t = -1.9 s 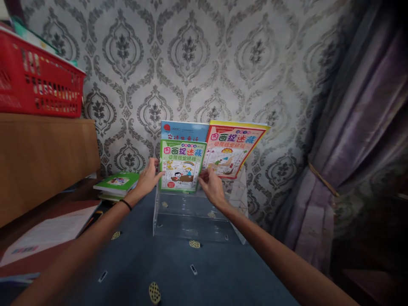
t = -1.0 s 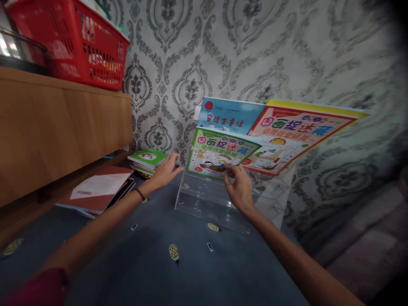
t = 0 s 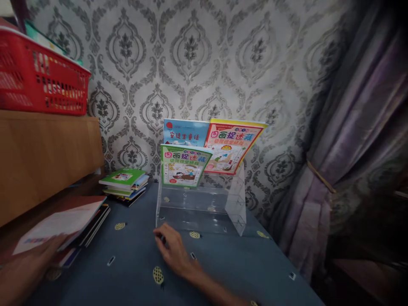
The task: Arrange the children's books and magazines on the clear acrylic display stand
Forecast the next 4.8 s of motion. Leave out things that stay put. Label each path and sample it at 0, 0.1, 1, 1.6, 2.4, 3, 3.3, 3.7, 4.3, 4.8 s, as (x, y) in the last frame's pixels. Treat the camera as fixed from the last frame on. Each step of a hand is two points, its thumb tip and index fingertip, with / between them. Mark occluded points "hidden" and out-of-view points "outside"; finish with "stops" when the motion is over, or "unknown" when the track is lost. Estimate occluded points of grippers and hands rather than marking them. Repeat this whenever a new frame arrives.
brown-bordered picture puzzle book: hidden hidden (97, 278) (144, 289) (138, 278) (111, 237) (113, 253) (151, 288) (156, 275) (156, 279)
bright pink book: hidden hidden hidden hidden (131, 288) (81, 223) stops
right hand: (160, 237)/(153, 235) (152, 244)/(145, 243) (126, 273)/(125, 258) (174, 254)/(171, 254) (170, 257)/(169, 255) (139, 239)/(142, 237) (140, 249)/(144, 250) (177, 255)/(177, 255) (142, 291)/(151, 252) (169, 277)/(178, 248)

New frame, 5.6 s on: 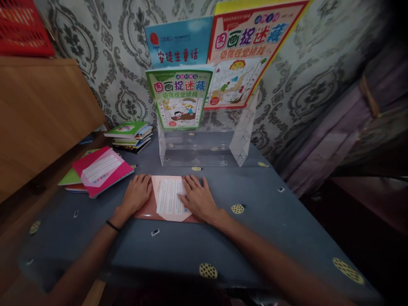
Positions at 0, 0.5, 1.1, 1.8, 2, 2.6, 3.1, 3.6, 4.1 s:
brown-bordered picture puzzle book: (169, 198) (168, 199) (166, 199) (168, 196) (167, 195) (161, 213) (164, 214) (165, 206) (166, 214)
left hand: (150, 183)/(152, 176) (150, 185)/(151, 178) (185, 217)/(184, 194) (154, 218)/(158, 209) (153, 210)/(152, 212) (146, 200)/(145, 212) (139, 204)/(142, 198) (149, 212)/(150, 199) (148, 211)/(150, 201)
right hand: (179, 194)/(180, 180) (176, 227)/(178, 197) (185, 225)/(185, 198) (185, 218)/(183, 208) (186, 210)/(189, 214) (196, 204)/(197, 203) (186, 185)/(187, 187) (148, 205)/(142, 196) (170, 190)/(165, 180)

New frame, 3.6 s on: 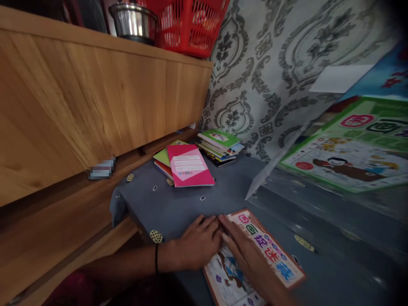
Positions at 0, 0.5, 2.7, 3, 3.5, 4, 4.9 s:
brown-bordered picture puzzle book: (245, 259) (236, 264) (252, 249) (254, 253) (256, 252) (256, 249) (230, 257)
left hand: (218, 245)/(222, 230) (219, 244)/(222, 231) (245, 226)/(254, 223) (247, 227)/(257, 225) (250, 227)/(261, 225) (236, 223)/(257, 228) (254, 227)/(262, 224)
right hand: (222, 238)/(215, 218) (249, 238)/(244, 219) (247, 268)/(250, 242) (283, 275)/(283, 251) (281, 265)/(279, 264) (270, 265)/(279, 265) (295, 280)/(292, 281)

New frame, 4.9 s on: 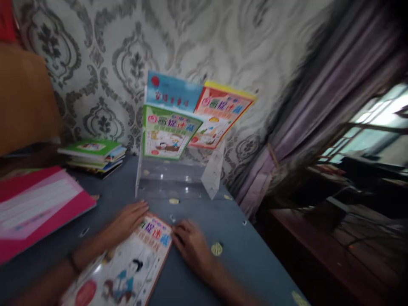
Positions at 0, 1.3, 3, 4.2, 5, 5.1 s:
brown-bordered picture puzzle book: (131, 268) (143, 241) (155, 243) (134, 249) (148, 247) (148, 247)
left hand: (143, 218)/(150, 209) (143, 205)/(146, 206) unknown
right hand: (172, 234)/(171, 237) (170, 231)/(171, 217) (175, 228)/(166, 224) (152, 222)/(143, 220) (166, 220)/(153, 219) (161, 225)/(156, 219)

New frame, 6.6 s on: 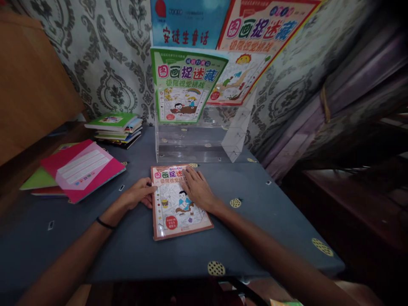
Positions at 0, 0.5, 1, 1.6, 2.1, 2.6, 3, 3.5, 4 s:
left hand: (163, 188)/(154, 187) (164, 190)/(155, 185) (162, 189)/(157, 176) (162, 188)/(157, 179) (160, 182)/(157, 177) (153, 177)/(154, 168) (154, 201)/(162, 188) (151, 206)/(159, 196) (159, 207)/(161, 188)
right hand: (180, 182)/(180, 171) (180, 214)/(176, 198) (167, 249)/(147, 246) (189, 210)/(184, 194) (186, 185)/(188, 169) (191, 182)/(189, 180) (191, 183)/(190, 180) (189, 182)/(184, 174) (176, 183)/(177, 171)

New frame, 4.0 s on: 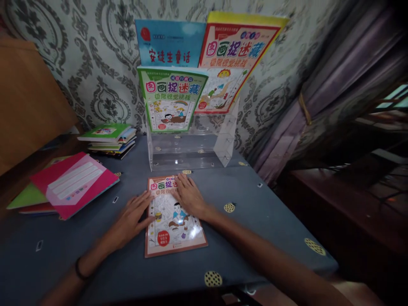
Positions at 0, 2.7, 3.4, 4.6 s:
brown-bordered picture puzzle book: (173, 214) (174, 174) (174, 177) (173, 135)
left hand: (153, 217)/(155, 197) (140, 182)/(141, 181) (147, 169)/(146, 155) (141, 127)/(145, 131)

